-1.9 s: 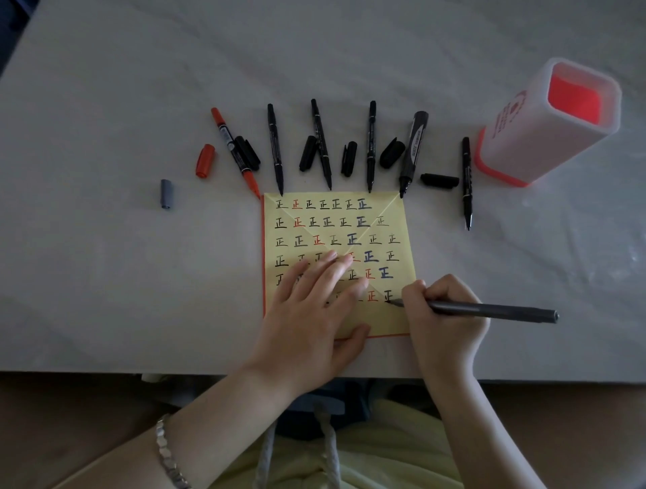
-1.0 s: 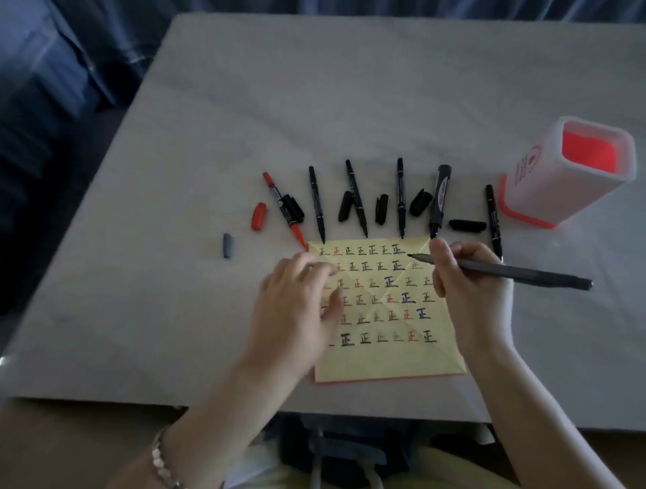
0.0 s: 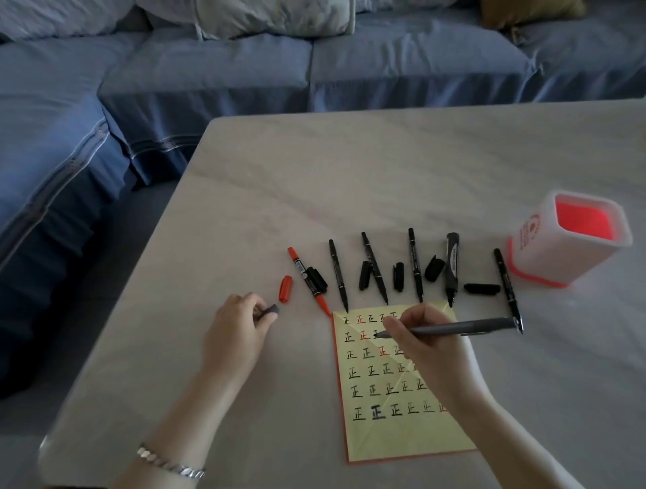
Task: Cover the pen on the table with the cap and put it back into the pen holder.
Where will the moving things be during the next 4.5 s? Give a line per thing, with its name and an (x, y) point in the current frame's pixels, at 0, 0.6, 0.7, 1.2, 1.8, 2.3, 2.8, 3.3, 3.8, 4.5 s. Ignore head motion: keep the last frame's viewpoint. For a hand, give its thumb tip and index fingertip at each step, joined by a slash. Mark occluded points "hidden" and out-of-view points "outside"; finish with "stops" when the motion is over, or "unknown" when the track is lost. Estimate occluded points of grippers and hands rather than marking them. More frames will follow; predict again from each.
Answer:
slim gray pen: (446, 329) (503, 337) (503, 337) (481, 348) (554, 323) outside (631, 220) (575, 199) stops
small gray pen cap: (268, 312) (378, 333) (379, 333) (392, 354) (473, 329) hidden hidden hidden hidden hidden
thin black marker: (508, 288) (508, 288) (508, 288) (508, 288) (508, 288) (508, 288) (508, 288) (512, 289) (539, 275) (532, 320)
black marker cap: (481, 288) (481, 288) (481, 288) (481, 288) (481, 288) (481, 288) (505, 282) (443, 294) (428, 308) (439, 332)
left hand: (272, 310)/(263, 310) (386, 341)/(394, 328) (388, 341)/(395, 328) (417, 361)/(425, 345) (499, 333)/(496, 329) (494, 278)/(488, 263) (505, 278)/(500, 271) (456, 292)/(457, 284) (446, 307)/(450, 304) (463, 334)/(471, 329)
right hand: (381, 319)/(393, 331) (468, 302)/(444, 330) (467, 303)/(447, 333) (432, 317)/(424, 350) (488, 303)/(493, 322) (630, 191)/(627, 192) (608, 217)/(610, 216) (526, 288)/(525, 281) (519, 275)/(519, 272) (517, 321)/(501, 321)

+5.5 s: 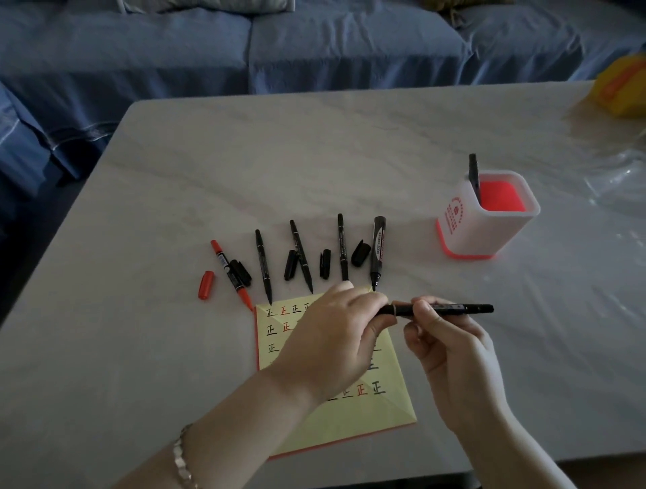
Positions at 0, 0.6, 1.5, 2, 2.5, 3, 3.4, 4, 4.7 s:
thin black marker: (432, 310) (519, 205) (494, 206) (494, 206) (494, 206) (494, 206) (494, 206) (494, 206) hidden
thick black marker with label: (378, 252) (378, 252) (378, 246) (447, 284) (455, 316) (406, 318) (410, 317) (590, 199) (499, 195)
wide black marker cap: (360, 253) (363, 252) (297, 282) (332, 310) (352, 331) (344, 335) (354, 324) (521, 181) hidden
left hand: (397, 308)/(386, 312) (364, 249)/(366, 240) (304, 277)/(304, 258) (346, 308)/(349, 302) (369, 332)/(376, 320) (365, 337)/(365, 341) (377, 324)/(368, 344) (352, 244)/(340, 234) (347, 257)/(335, 257)
right hand: (412, 308)/(410, 309) (517, 207)/(511, 196) (367, 256)/(385, 243) (426, 287)/(428, 284) (465, 311)/(438, 306) (411, 324)/(393, 308) (414, 318)/(400, 312) (602, 174)/(592, 169) (463, 283)/(478, 255)

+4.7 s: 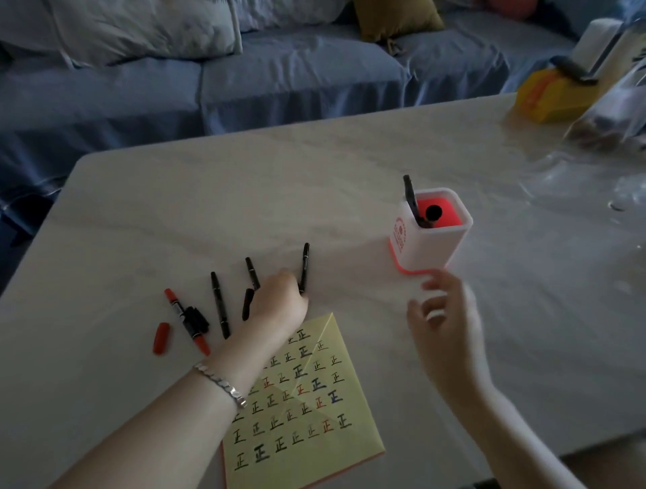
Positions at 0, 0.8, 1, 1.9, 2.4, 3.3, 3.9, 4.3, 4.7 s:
thin black marker: (304, 268) (322, 309) (340, 308) (327, 338) (311, 346) (373, 282) (442, 215) (433, 220) (433, 220)
black marker cap: hidden (275, 320) (267, 341) (277, 370) (277, 377) (338, 309) hidden hidden hidden
thin black marker: (252, 273) (252, 273) (252, 273) (252, 273) (252, 273) (252, 273) (252, 273) (252, 273) (246, 290)
black marker cap: (247, 303) (247, 303) (247, 303) (247, 303) (247, 303) (247, 303) (250, 298) (253, 291) (210, 330)
left hand: (303, 289)/(292, 290) (294, 322)/(293, 304) (283, 348)/(279, 316) (307, 370)/(302, 359) (304, 369)/(300, 366) (352, 298)/(348, 305) (248, 302)/(242, 283) (247, 295)/(246, 294) (215, 328)/(216, 326)
right hand: (410, 301)/(417, 274) (324, 302)/(320, 316) (351, 302)/(349, 291) (333, 339)/(357, 283) (317, 345)/(364, 277) (382, 263)/(421, 222) (439, 221)/(433, 206) (356, 273)/(343, 266) (251, 292)/(262, 277)

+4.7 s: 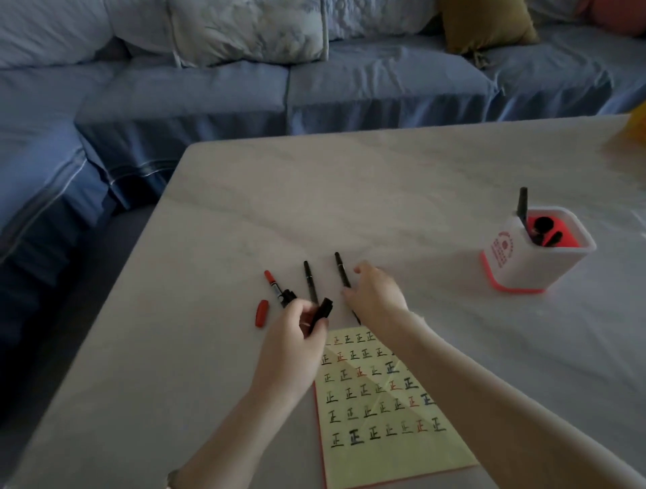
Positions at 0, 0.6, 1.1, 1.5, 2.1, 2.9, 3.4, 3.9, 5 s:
thin black marker: (345, 281) (467, 307) (480, 321) (458, 328) (449, 341) (609, 267) (589, 217) (551, 231) (547, 234)
black marker cap: (321, 313) (349, 335) (376, 353) (383, 357) (406, 374) (552, 282) hidden hidden hidden
thin black marker: (311, 282) (311, 282) (311, 282) (311, 282) (311, 282) (311, 282) (311, 282) (311, 282) (321, 297)
left hand: (325, 312)/(326, 310) (358, 330)/(363, 326) (386, 352)/(393, 347) (398, 357)/(404, 348) (404, 379)/(412, 381) (413, 348)/(421, 331) (388, 346)/(390, 330) (386, 345)/(390, 331) (295, 304)/(297, 291)
right hand: (346, 284)/(355, 272) (461, 299)/(448, 305) (471, 317)/(547, 266) (449, 328)/(508, 273) (436, 344)/(466, 290) (613, 257)/outside (606, 203)/(621, 168) (552, 237)/(542, 216) (324, 308)/(333, 306)

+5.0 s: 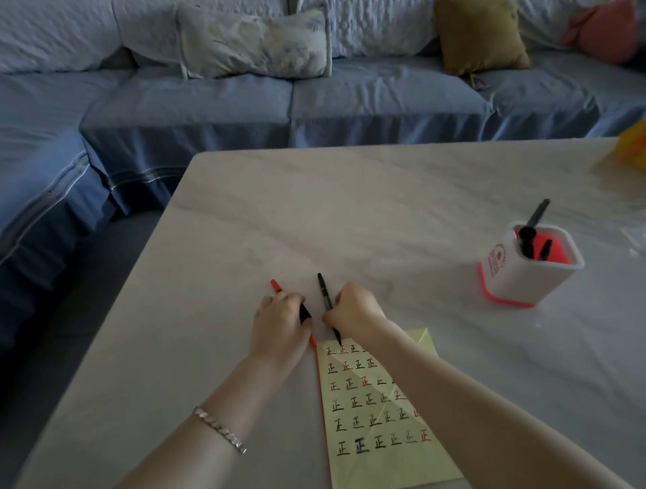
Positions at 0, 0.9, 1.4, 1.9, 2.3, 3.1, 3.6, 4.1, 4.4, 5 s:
thin black marker: (329, 307) (430, 321) (480, 321) (471, 334) (473, 328) (552, 297) (561, 250) (546, 252) stops
black marker cap: (304, 312) (359, 328) (372, 343) (395, 348) (404, 345) (494, 296) hidden hidden hidden hidden
red marker: (278, 288) (278, 288) (278, 288) (278, 288) (278, 288) (278, 288) (278, 288) (278, 288) (278, 288) (335, 323)
left hand: (303, 313)/(304, 300) (370, 327)/(376, 322) (393, 345)/(398, 333) (417, 352)/(430, 341) (420, 343)/(434, 360) (407, 330)/(406, 305) (389, 335)/(384, 322) (382, 319)/(378, 300) (285, 318)/(283, 311) (279, 311)/(271, 305)
right hand: (331, 317)/(340, 316) (414, 323)/(411, 320) (492, 315)/(467, 313) (481, 336)/(450, 327) (473, 332)/(450, 330) (551, 284)/(546, 283) (554, 254)/(547, 249) (481, 309)/(472, 295) (353, 319)/(343, 312) (330, 323)/(325, 323)

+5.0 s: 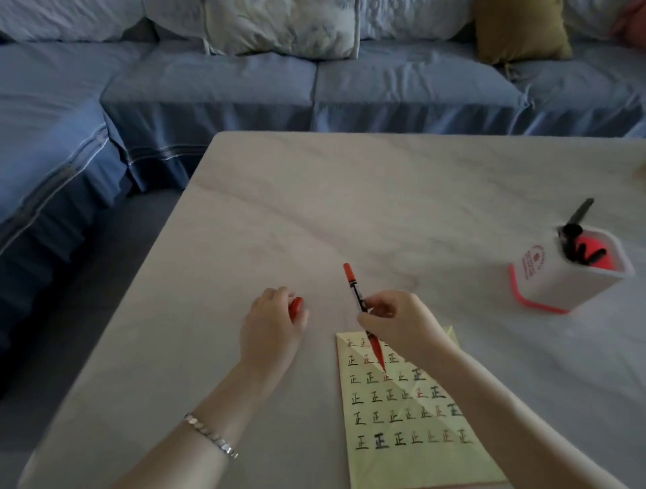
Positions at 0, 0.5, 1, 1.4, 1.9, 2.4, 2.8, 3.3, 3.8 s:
red marker: (364, 316) (488, 313) (525, 330) (501, 342) (509, 347) (543, 336) outside (631, 250) (608, 261)
red marker cap: (295, 308) (387, 331) (402, 339) (412, 349) (423, 354) (467, 333) outside outside hidden
left hand: (301, 298)/(293, 292) (399, 334)/(406, 334) (421, 338)/(427, 333) (431, 352)/(446, 343) (448, 351)/(451, 362) (492, 333)/(476, 341) (581, 279)/(531, 224) (586, 273)/(568, 226) (575, 268)/(567, 226)
right hand: (356, 316)/(352, 315) (469, 316)/(469, 312) (521, 340)/(510, 333) (507, 341)/(465, 337) (535, 346)/(480, 340) (560, 332)/(522, 330) outside (641, 239)/(636, 220) (611, 272)/(615, 235)

